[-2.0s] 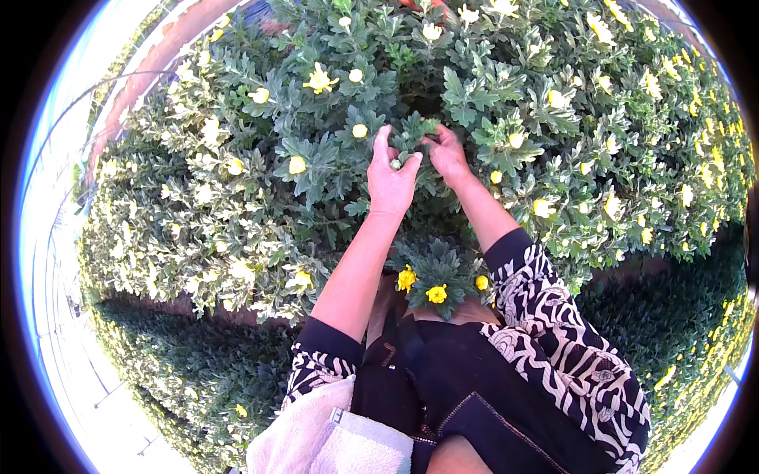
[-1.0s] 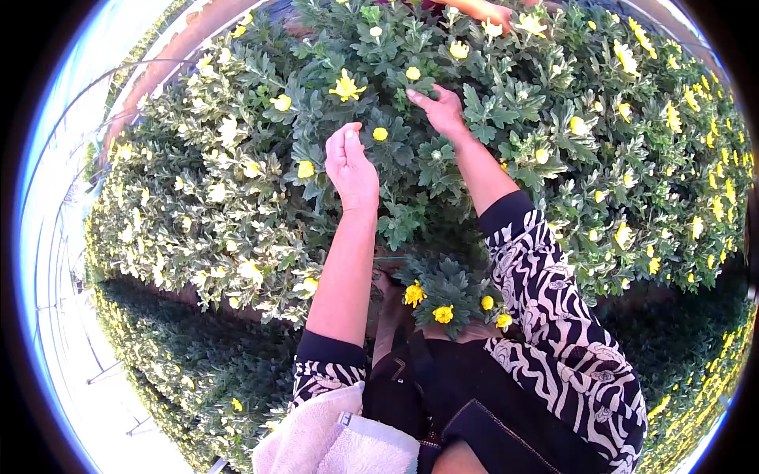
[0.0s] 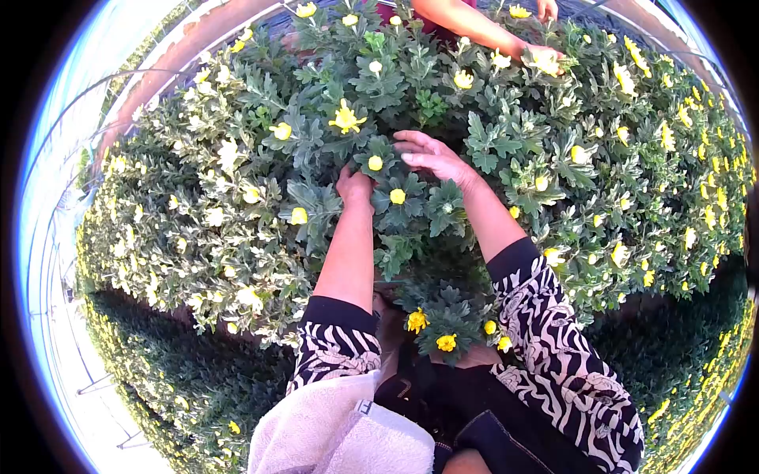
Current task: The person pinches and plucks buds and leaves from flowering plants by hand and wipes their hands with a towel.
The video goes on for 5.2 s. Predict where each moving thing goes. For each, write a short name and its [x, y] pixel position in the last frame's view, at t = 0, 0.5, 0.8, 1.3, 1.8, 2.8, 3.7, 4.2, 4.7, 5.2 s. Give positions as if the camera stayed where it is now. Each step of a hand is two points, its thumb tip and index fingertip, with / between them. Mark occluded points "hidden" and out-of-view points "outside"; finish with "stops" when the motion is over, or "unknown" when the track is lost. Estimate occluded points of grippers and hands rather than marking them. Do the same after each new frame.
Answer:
green leafy shoot: hidden [371, 55] [371, 55] [362, 79] [363, 99] [363, 103] hidden hidden hidden hidden
small green sprig with buds: hidden hidden hidden hidden hidden hidden [299, 73] [333, 95] [398, 229] [469, 387]
left hand: [363, 166]/[360, 164] [368, 127]/[375, 119] [351, 89]/[332, 91] [368, 95]/[351, 85] [377, 101]/[372, 94] [378, 107]/[358, 93] [338, 130]/[303, 136] [314, 114]/[308, 108] [328, 126]/[332, 119] [278, 338]/[289, 331]
right hand: [404, 152]/[396, 134] [369, 109]/[359, 98] [363, 112]/[367, 106] [380, 85]/[376, 85] [385, 112]/[379, 101] [394, 115]/[395, 109] [296, 92]/[312, 75] [332, 108]/[330, 107] [371, 95]/[375, 90] [472, 394]/[468, 384]

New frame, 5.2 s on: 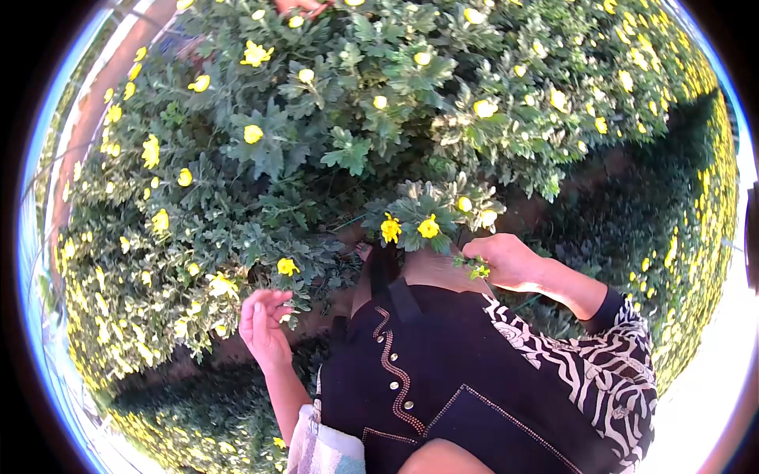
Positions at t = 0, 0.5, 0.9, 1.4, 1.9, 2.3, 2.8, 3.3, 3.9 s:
left hand: [258, 302]/[266, 291] [302, 301]/[309, 290] [330, 299]/[337, 285] [502, 160]/[485, 132] [494, 180]/[490, 172] [469, 144]/[446, 130] [451, 130]/[445, 127] [446, 128]/[441, 126] [457, 130]/[452, 126]
right hand: [482, 275]/[472, 265] [492, 299]/[495, 289] [509, 182]/[507, 171] [492, 150]/[492, 140] [474, 139]/[479, 129] [454, 135]/[439, 115] [451, 116]/[455, 119] [457, 129]/[457, 126] [444, 134]/[445, 131]

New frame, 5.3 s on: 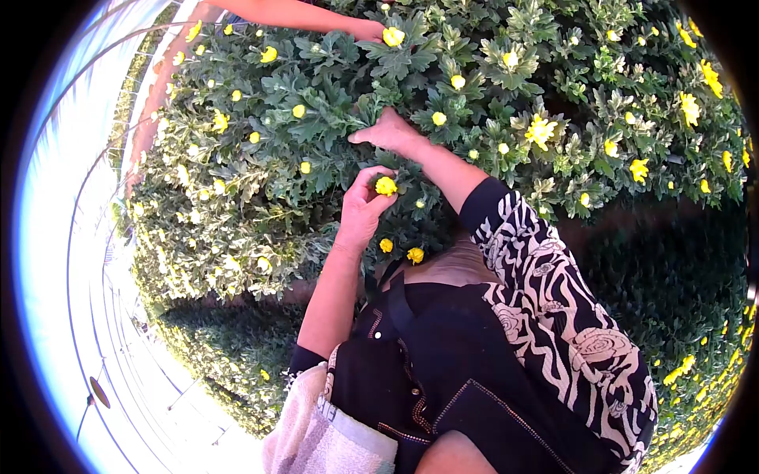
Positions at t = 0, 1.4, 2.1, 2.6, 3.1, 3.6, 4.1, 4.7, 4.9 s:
bunch of green shoots and leaves: [370, 107] [364, 143] [351, 129] [372, 114] [375, 104] [356, 88] [311, 86] [370, 78] [388, 76]
small green leafy sprig: hidden hidden hidden hidden hidden hidden [303, 284] [303, 321] [292, 315]
left hand: [394, 194]/[390, 174] [336, 161]/[322, 156] [337, 178]/[334, 169] [355, 170]/[346, 158] [364, 167]/[357, 156] [381, 194]/[384, 193] [313, 279]/[324, 274] [308, 317]/[316, 313] [296, 312]/[305, 311]
right hand: [356, 135]/[368, 114] [360, 163]/[362, 148] [362, 152]/[362, 147] [369, 135]/[373, 141] [372, 123]/[373, 135] [350, 102]/[353, 85] [312, 106]/[312, 93] [368, 91]/[364, 93] [396, 84]/[391, 80]

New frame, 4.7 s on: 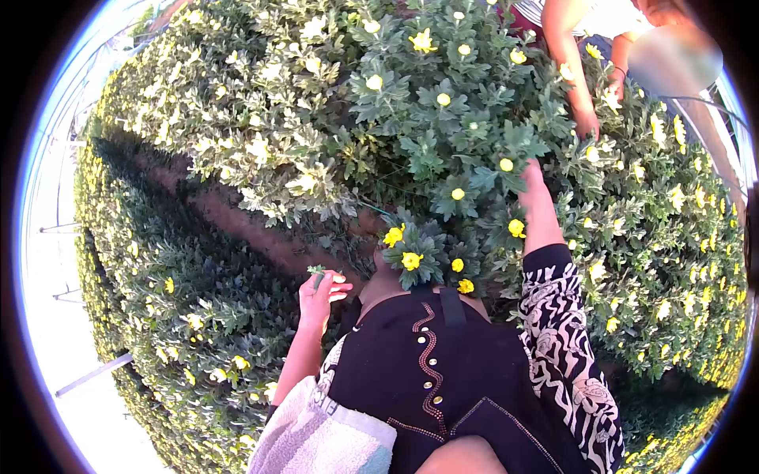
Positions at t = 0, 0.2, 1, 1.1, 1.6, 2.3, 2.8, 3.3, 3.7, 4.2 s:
bunch of green shoots and leaves: [531, 145] [550, 160] hidden hidden hidden hidden hidden hidden hidden hidden
small green leafy sprig: [317, 274] [301, 258] hidden hidden hidden hidden hidden hidden hidden hidden
left hand: [329, 274]/[337, 275] [311, 258]/[320, 264] [270, 202]/[277, 194] [261, 168]/[269, 158] [295, 90]/[303, 90] [299, 90]/[293, 93] [298, 106]/[300, 106] [291, 103]/[296, 103] [262, 156]/[272, 157] [358, 247]/[360, 241]
right hand: [522, 150]/[514, 146] [552, 171]/[547, 164] [343, 269]/[353, 235] [348, 275]/[358, 244] [404, 316]/[418, 296] [426, 330]/[445, 315] [436, 336]/[455, 322] [430, 336]/[447, 322] [443, 325]/[458, 315] [527, 341]/[528, 339]

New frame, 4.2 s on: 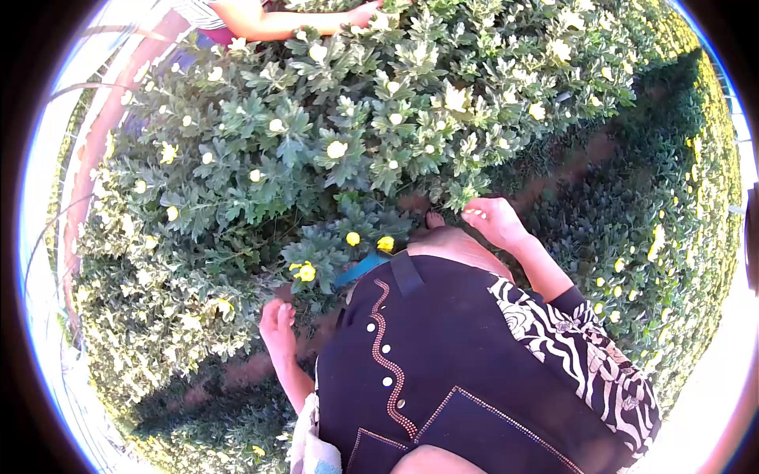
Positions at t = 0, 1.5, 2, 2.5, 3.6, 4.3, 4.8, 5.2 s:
left hand: [284, 307]/[283, 301] [397, 293]/[405, 300] [408, 136]/[415, 141] [405, 217]/[413, 222] [434, 161]/[413, 149] [453, 171]/[446, 165] [418, 161]/[405, 165] [416, 170]/[413, 168]
right hand: [468, 217]/[470, 213] [546, 204]/[542, 209] [560, 187]/[558, 190] [569, 230]/[568, 234] [429, 139]/[419, 132] [426, 131]/[428, 137] [419, 167]/[411, 156] [405, 149]/[414, 139]

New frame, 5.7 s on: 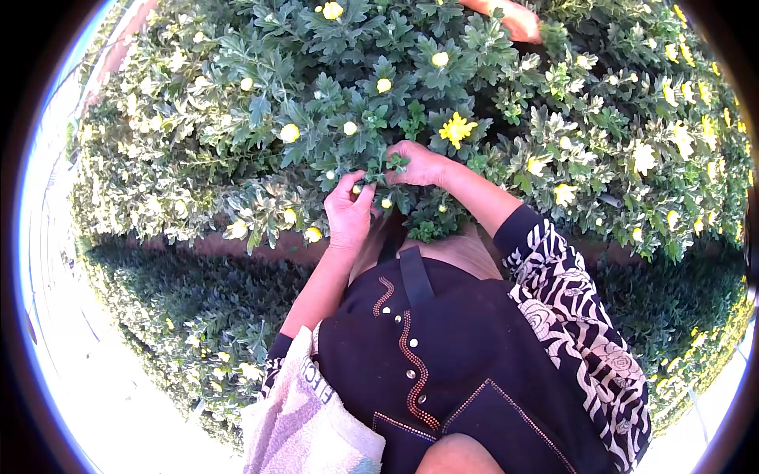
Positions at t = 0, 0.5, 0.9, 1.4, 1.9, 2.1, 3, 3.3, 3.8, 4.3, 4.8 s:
bunch of green shoots and leaves: [395, 162] [420, 116] [378, 121] [391, 97] [342, 90] [359, 84] [351, 107] [372, 98] [409, 126] [515, 259] hidden
left hand: [372, 184]/[369, 175] [370, 185]/[365, 180] [362, 150]/[342, 135] [359, 158]/[358, 150] [362, 177]/[367, 157] [323, 147]/[319, 132] [344, 113]/[340, 100] [336, 114]/[333, 103] [333, 122]/[330, 110] [421, 196]/[434, 188] [443, 212]/[442, 185]
right hand: [389, 182]/[383, 170] [411, 125]/[412, 128] [365, 140]/[361, 126] [379, 102]/[380, 110] [333, 105]/[343, 93] [340, 107]/[353, 96] [352, 121]/[354, 114] [358, 114]/[355, 110] [400, 141]/[402, 133] [520, 272]/[521, 262] [457, 218]/[462, 197]

